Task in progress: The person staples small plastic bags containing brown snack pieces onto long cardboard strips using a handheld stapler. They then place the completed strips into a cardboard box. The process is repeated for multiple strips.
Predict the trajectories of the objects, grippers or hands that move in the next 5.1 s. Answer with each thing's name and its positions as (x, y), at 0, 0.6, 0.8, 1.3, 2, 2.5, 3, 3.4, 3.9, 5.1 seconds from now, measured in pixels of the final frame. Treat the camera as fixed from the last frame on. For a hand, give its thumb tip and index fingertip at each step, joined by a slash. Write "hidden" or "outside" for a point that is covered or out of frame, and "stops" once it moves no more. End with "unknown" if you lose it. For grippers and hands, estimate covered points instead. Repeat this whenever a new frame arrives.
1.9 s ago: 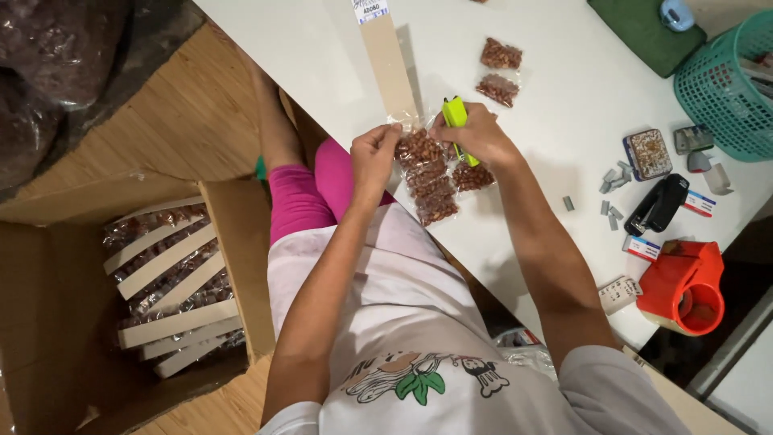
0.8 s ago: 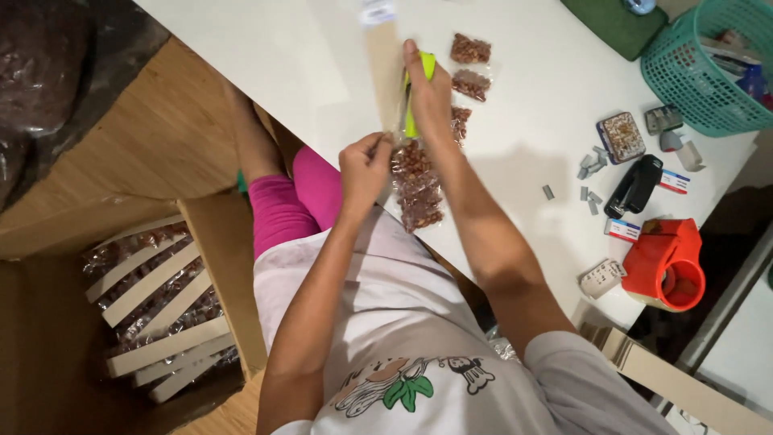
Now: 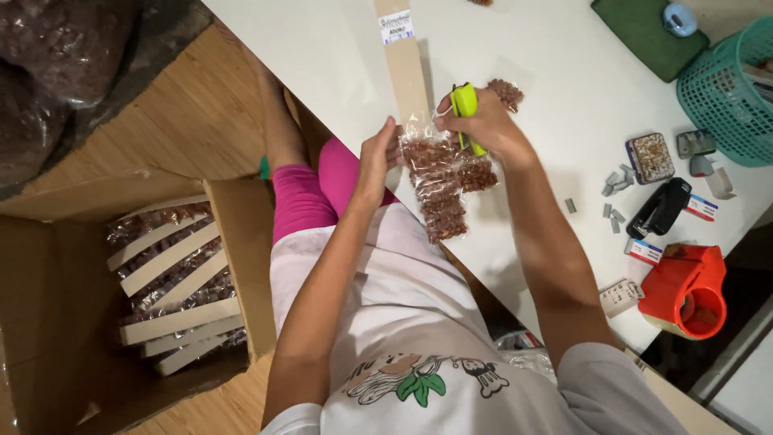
lime green stapler: (467, 114) (469, 102) (465, 87) (455, 88) (458, 124) (489, 70) (452, 81) (512, 83) (443, 171) (479, 114)
labeled cardboard strip: (414, 109) (416, 111) (432, 112) (431, 110) (415, 115) (432, 109) (435, 117) (416, 136) (418, 134) (418, 158)
small clear snack bag: (435, 182) (436, 184) (442, 185) (443, 185) (437, 190) (442, 192) (445, 199) (440, 203) (445, 209) (446, 217)
small clear snack bag: (426, 152) (429, 155) (440, 158) (441, 159) (432, 171) (439, 172) (443, 178) (433, 182) hidden (438, 197)
small clear snack bag: (505, 94) (505, 94) (505, 94) (505, 94) (425, 146) (438, 146) (442, 150) (424, 158) (428, 173) (434, 178)
small clear snack bag: (487, 123) (487, 123) (487, 123) (487, 123) (487, 123) (487, 123) (487, 123) (489, 94) (422, 141) (420, 155)
left hand: (400, 122)/(411, 131) (410, 128)/(418, 133) (421, 132)/(426, 132) (417, 133)/(424, 137) (395, 125)/(402, 116) (419, 117)/(425, 122) (419, 124)/(426, 125) (399, 128)/(404, 127) (405, 120)/(412, 121) (396, 135)/(402, 137)
right hand: (437, 123)/(442, 113) (452, 98)/(450, 96) (478, 38)/(456, 66) (456, 46)/(449, 69) (432, 143)/(441, 132) (501, 25)/(472, 55) (452, 36)/(450, 67) (486, 109)/(496, 99) (428, 159)/(430, 158) (465, 127)/(479, 106)

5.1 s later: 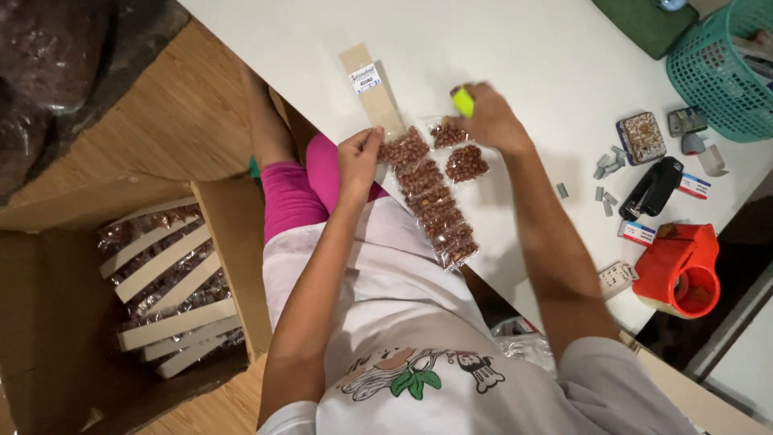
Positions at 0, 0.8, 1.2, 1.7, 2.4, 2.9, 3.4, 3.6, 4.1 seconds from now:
lime green stapler: (464, 103) (490, 116) (496, 92) (447, 97) (438, 58) (481, 137) (446, 79) (445, 80) (442, 64)
labeled cardboard strip: (405, 151) (409, 154) (407, 152) (417, 149) (431, 150) (409, 167) (424, 165) (426, 167) (434, 171)
small clear snack bag: (436, 210) (441, 211) (439, 211) (440, 212) (445, 215) (445, 225) stops
small clear snack bag: (425, 191) (431, 194) (431, 194) (433, 195) (440, 197) (434, 208) (439, 208) stops
small clear snack bag: (417, 173) (421, 177) (420, 176) (426, 178) (435, 179) (422, 191) (432, 189) (432, 190) (437, 193)
small clear snack bag: (405, 149) (407, 153) (405, 150) (419, 161) (431, 160) (411, 173) (424, 171) (425, 172) (431, 176)
small clear snack bag: (448, 133) (464, 113) (447, 127) (411, 138) (426, 135) (400, 150) (419, 154) (420, 156) (428, 158)
small clear snack bag: (466, 163) (466, 163) (466, 163) (466, 163) (467, 167) (468, 168) (412, 130) (414, 132) (424, 135)
left hand: (380, 130)/(387, 131) (377, 125)/(378, 122) (378, 123)/(377, 117) (390, 111)/(396, 110) (407, 114)/(415, 108) (370, 126)/(373, 123) (388, 120)/(393, 106) (390, 112)/(401, 117) (407, 113)/(414, 108)
right hand: (450, 118)/(463, 94) (471, 129)/(476, 105) (463, 119)/(463, 105) (421, 102)/(423, 97) (437, 7)/(436, 47) (471, 159)/(479, 132) (423, 107)/(425, 94) (412, 100)/(421, 84) (444, 12)/(429, 51)

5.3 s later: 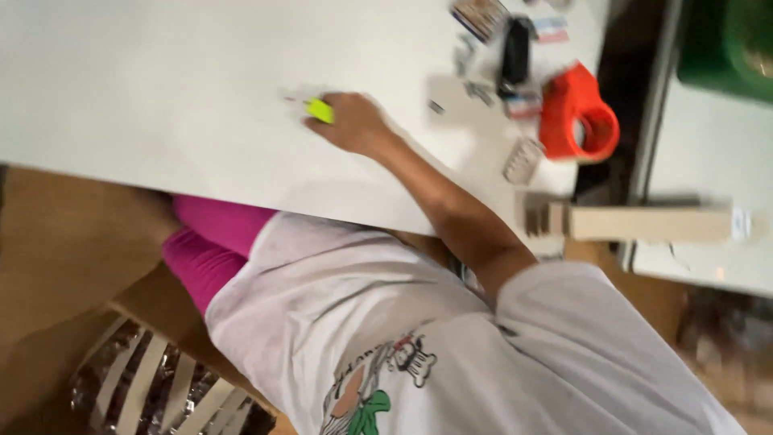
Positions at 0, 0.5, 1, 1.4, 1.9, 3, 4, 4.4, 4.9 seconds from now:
lime green stapler: (319, 110) (345, 88) (356, 88) stops
labeled cardboard strip: hidden hidden hidden hidden (653, 175) (284, 216) (296, 225) (273, 213) (272, 214)
labeled cardboard strip: hidden hidden hidden hidden (653, 172) (307, 232) (316, 240) stops
patterned ink pad tin: (479, 14) (479, 14) (479, 14) (479, 14) (479, 14) (458, 11) (429, 2) stops
right hand: (306, 121)/(320, 109) (323, 105)/(336, 64) (607, 253)/(592, 194) (619, 233)/(601, 201) (641, 192)/(622, 148) (447, 17)/(474, 3) outside outside outside

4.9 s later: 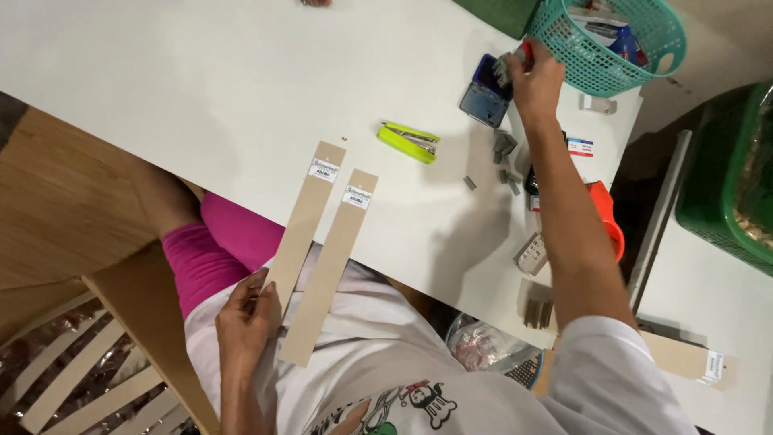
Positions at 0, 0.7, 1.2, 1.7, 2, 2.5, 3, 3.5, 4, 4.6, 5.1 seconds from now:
labeled cardboard strip: (301, 227) (294, 233) (292, 245) (293, 239) (297, 234) (301, 234) (302, 230) (312, 233) (318, 234) stops
date stamp with red handle: (512, 63) (345, 149) (309, 171) (304, 183) (382, 122) (489, 106) (538, 100) (546, 109) (558, 123) stops
black hole punch: (531, 181) (531, 181) (531, 181) (531, 181) (531, 181) (531, 181) (531, 181) (530, 123) (340, 123) (324, 137) (321, 143)
left hand: (267, 289)/(264, 272) (269, 295)/(264, 274) (271, 298)/(265, 278) (272, 298)/(265, 277) (270, 299)/(268, 277) (272, 301)/(269, 279) (276, 298)/(276, 283) (284, 315)/(286, 296) (288, 329)/(288, 312) stops
right hand: (513, 52)/(524, 41) (351, 146)/(350, 120) (318, 172)/(311, 149) (309, 184)/(306, 171) (390, 110)/(390, 90) (483, 125)/(487, 114) (530, 89)/(548, 69) (529, 92)/(555, 94) (342, 53)/(331, 93) (318, 63)/(319, 102) (317, 65)/(318, 103)

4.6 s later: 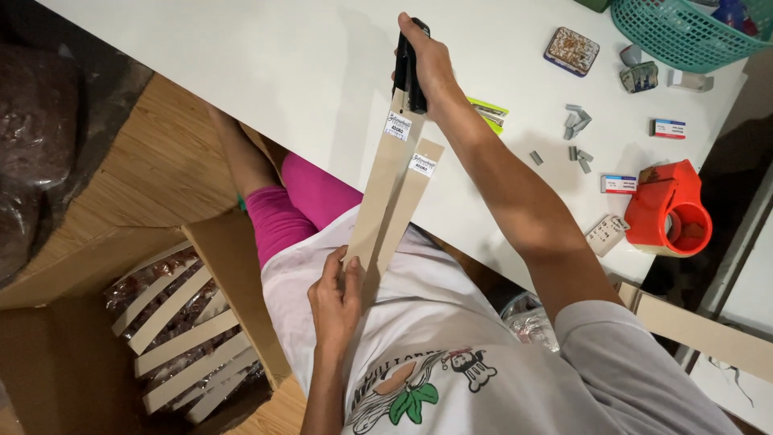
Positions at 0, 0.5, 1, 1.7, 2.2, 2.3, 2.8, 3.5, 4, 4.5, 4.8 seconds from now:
lime green stapler: (487, 115) (487, 115) (487, 115) (487, 115) (487, 115) (487, 115) (487, 115) outside outside outside outside
labeled cardboard strip: (384, 181) (387, 183) (393, 183) (299, 206) (274, 201) (277, 199) (295, 179) (307, 199) (317, 200) (321, 195) (310, 186)
labeled cardboard strip: (401, 217) (401, 217) (401, 217) (401, 217) (605, 209) (705, 260) (729, 333) hidden hidden hidden hidden
black hole punch: (411, 65) (409, 67) (434, 73) (642, 123) stops
small clear snack bag: hidden hidden hidden hidden hidden hidden hidden hidden outside (379, 103) (379, 103)
small clear snack bag: hidden hidden hidden hidden hidden hidden hidden hidden outside (314, 22) (314, 22)
left hand: (352, 263)/(349, 249) (353, 263)/(352, 249) (362, 260)/(357, 247) (295, 276)/(287, 263) (280, 272)/(270, 263) (280, 266)/(269, 257) (290, 251)/(285, 244) (299, 262)/(301, 257) (304, 243)/(306, 237) (304, 239)/(305, 230) (304, 254)/(301, 244)
right hand: (403, 15)/(398, 56) (401, 18)/(397, 57) (428, 33)/(435, 49) (472, 183)/(433, 165) (585, 213)/(560, 200) (685, 262)/(670, 237) (756, 346)/(730, 294) outside outside outside outside

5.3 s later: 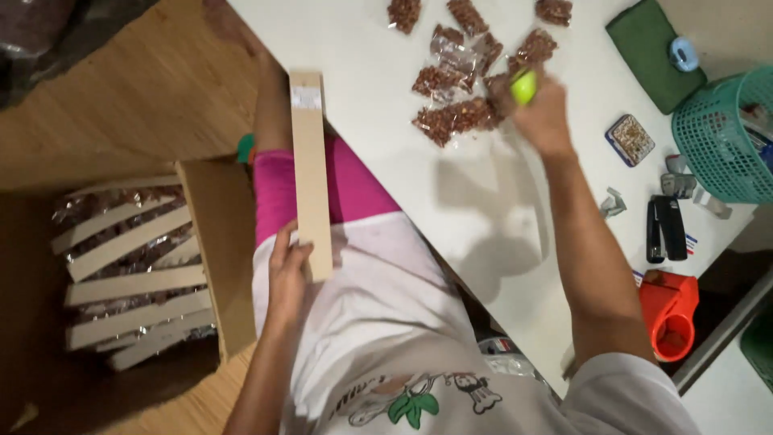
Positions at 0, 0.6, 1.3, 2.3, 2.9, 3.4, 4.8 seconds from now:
lime green stapler: (523, 87) (509, 144) (484, 147) (471, 128) (493, 159) (481, 138) (473, 105)
labeled cardboard strip: (310, 175) (349, 84) (422, 72) (447, 80) (368, 66) (408, 64) (374, 80)
small clear snack bag: (471, 116) (457, 143) (436, 169) (432, 170) (401, 173) (419, 177) (412, 190)
small clear snack bag: (499, 103) (499, 103) hidden hidden (483, 123) (424, 165) (414, 181)
small clear snack bag: (500, 86) (508, 102) (508, 102) (508, 102) (508, 102) (508, 102) (496, 91)
left hand: (309, 247)/(307, 221) (368, 155)/(365, 152) (432, 166)/(424, 151) (433, 164)/(435, 173) (387, 154)/(385, 141) (399, 158)/(407, 146) (391, 160)/(385, 145)
right hand: (492, 86)/(499, 85) (474, 149)/(479, 138) (436, 160)/(452, 137) (483, 70)/(478, 111) (495, 164)/(500, 146) (450, 154)/(452, 132) (455, 116)/(466, 112)

